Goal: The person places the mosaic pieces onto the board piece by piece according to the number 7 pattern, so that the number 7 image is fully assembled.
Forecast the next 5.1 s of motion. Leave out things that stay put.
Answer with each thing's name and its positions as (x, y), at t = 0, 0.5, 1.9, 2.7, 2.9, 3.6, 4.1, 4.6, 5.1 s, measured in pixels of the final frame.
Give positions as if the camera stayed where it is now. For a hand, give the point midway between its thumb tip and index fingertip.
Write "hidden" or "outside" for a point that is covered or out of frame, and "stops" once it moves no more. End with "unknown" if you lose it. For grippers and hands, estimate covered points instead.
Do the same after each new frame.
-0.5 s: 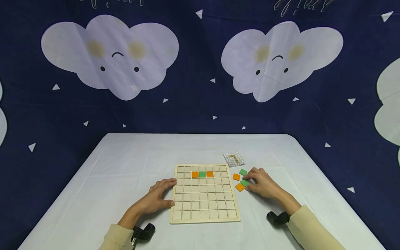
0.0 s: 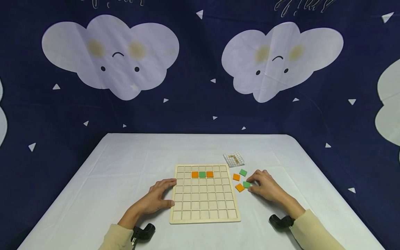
green square tile: (247, 185) (247, 185) (236, 181) (226, 179) (224, 179) (216, 178) (212, 177) stops
right hand: (248, 186) (250, 186) (238, 183) (229, 180) (226, 180) (217, 178) (213, 178) (212, 179) (212, 181)

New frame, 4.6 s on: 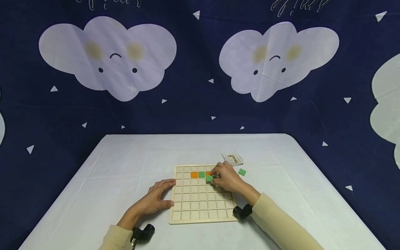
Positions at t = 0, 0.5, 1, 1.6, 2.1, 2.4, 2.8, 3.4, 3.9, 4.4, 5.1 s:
right hand: (211, 179) (211, 181) (210, 182) (210, 182) (213, 177) (215, 175) (221, 174) (231, 177) (236, 184) (238, 188) (239, 189)

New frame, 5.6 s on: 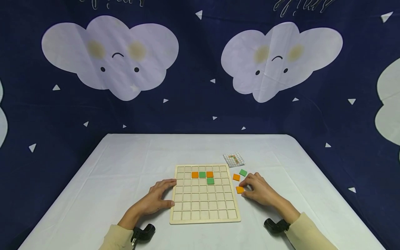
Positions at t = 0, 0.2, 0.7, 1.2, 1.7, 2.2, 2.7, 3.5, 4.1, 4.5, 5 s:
orange square tile: (240, 190) (240, 190) (240, 190) (237, 188) (233, 187) (229, 185) (223, 184) (216, 182) (212, 183) (211, 185) (211, 187)
right hand: (241, 191) (242, 192) (242, 191) (240, 190) (236, 188) (231, 186) (225, 185) (218, 184) (214, 185) (213, 186) (212, 189)

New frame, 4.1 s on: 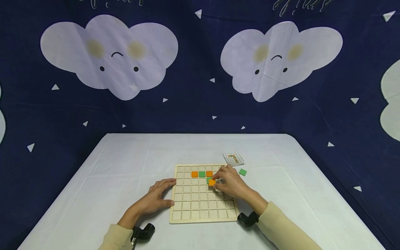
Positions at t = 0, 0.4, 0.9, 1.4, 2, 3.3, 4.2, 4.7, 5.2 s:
right hand: (214, 184) (213, 186) (212, 189) (212, 189) (213, 188) (231, 174) (242, 173) stops

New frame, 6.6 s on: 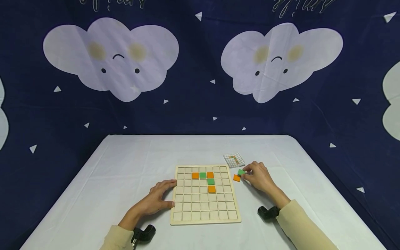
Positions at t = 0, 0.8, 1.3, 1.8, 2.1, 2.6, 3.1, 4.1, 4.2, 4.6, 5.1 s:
green square tile: (241, 173) (234, 176) (229, 180) (224, 187) (221, 189) (217, 192) (214, 195) stops
right hand: (244, 173) (236, 177) (232, 182) (227, 188) (224, 190) (219, 194) (216, 196) stops

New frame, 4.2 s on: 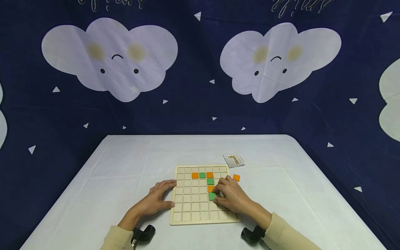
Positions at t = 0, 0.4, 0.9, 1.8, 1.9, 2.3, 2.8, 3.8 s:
right hand: (214, 198) (213, 198) (214, 195) (223, 184) (224, 183) (228, 178) (231, 175) (237, 172)

